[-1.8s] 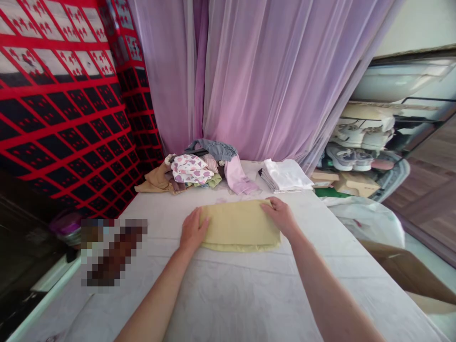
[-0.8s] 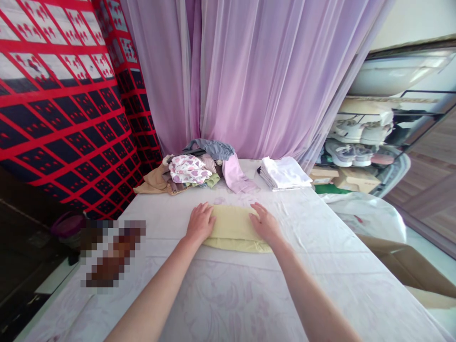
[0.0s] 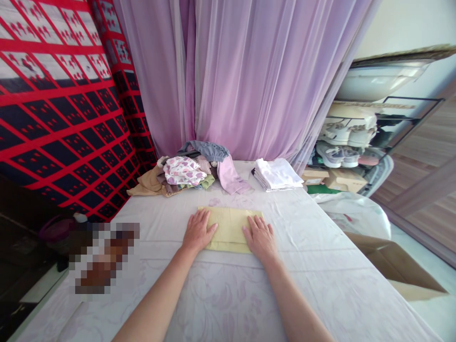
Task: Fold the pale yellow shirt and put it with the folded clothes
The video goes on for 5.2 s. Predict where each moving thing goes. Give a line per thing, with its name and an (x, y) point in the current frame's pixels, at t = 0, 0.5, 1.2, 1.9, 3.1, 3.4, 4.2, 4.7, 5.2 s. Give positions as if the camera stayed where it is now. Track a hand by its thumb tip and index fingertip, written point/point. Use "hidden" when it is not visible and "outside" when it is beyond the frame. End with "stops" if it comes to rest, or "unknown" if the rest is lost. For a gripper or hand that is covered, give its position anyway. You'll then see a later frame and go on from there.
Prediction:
pale yellow shirt: (230, 229) (230, 229) (230, 229) (230, 229) (230, 229) (230, 229) (230, 229) (230, 240) (228, 240)
left hand: (214, 224)/(210, 212) (197, 225)/(195, 222) (196, 240)/(193, 230) (195, 240)/(192, 229) (196, 244)/(201, 238) (195, 244)/(196, 243) (191, 250)/(195, 249) (213, 225)/(214, 216) (218, 229)/(213, 216)
right hand: (245, 227)/(249, 217) (260, 232)/(263, 224) (262, 240)/(263, 232) (262, 242)/(262, 231) (262, 248)/(256, 237) (261, 250)/(254, 240) (266, 251)/(256, 247) (241, 230)/(234, 221) (240, 228)/(244, 218)

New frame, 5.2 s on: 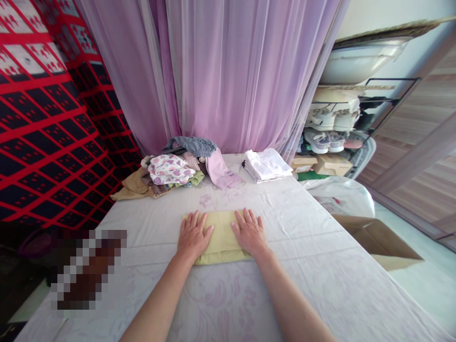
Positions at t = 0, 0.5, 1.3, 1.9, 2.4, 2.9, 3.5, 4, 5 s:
pale yellow shirt: (222, 237) (222, 236) (222, 236) (218, 236) (219, 235) (226, 208) (224, 208) (226, 221) (232, 227)
left hand: (211, 226)/(206, 214) (208, 227)/(199, 213) (206, 226)/(198, 213) (163, 219)/(168, 211) (162, 218)/(168, 211) (163, 219)/(168, 212) (213, 236)/(215, 224) (200, 237)/(207, 236) (218, 224)/(212, 210)
right hand: (233, 223)/(236, 212) (238, 224)/(243, 214) (237, 222)/(241, 213) (216, 215)/(217, 216) (217, 221)/(217, 218) (235, 211)/(231, 214) (252, 223)/(248, 206) (253, 233)/(243, 232) (252, 210)/(252, 204)

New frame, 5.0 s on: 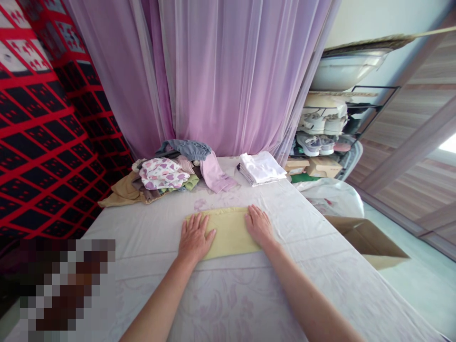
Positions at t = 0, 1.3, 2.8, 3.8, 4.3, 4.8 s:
pale yellow shirt: (227, 233) (227, 233) (240, 212) (248, 167) (263, 166) (263, 163)
left hand: (212, 231)/(207, 216) (213, 231)/(207, 217) (176, 223)/(177, 217) (178, 224)/(178, 218) stops
right hand: (247, 215)/(248, 208) (247, 212)/(248, 202) (242, 200)/(244, 201) (250, 156)/(246, 150) (277, 168)/(280, 161) (258, 173)/(258, 168)

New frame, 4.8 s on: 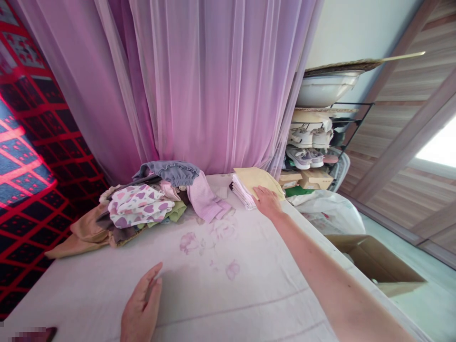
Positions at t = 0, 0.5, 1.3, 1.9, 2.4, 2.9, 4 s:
pale yellow shirt: (259, 183) (257, 184) (236, 220) (253, 218) (240, 170) (226, 195) (229, 198)
light pink garment: (207, 200) (207, 200) (207, 200) (203, 206) (175, 207) (172, 211) (172, 211)
left hand: (160, 280)/(160, 268) (160, 280)/(161, 267) (187, 229)/(194, 214) (196, 207)/(196, 208) (198, 217)/(199, 210) unknown
right hand: (254, 195)/(253, 189) (256, 198)/(250, 191) (246, 244)/(237, 236) (265, 215)/(257, 215) (243, 149)/(243, 152) (231, 186)/(227, 180) (239, 196)/(234, 183)

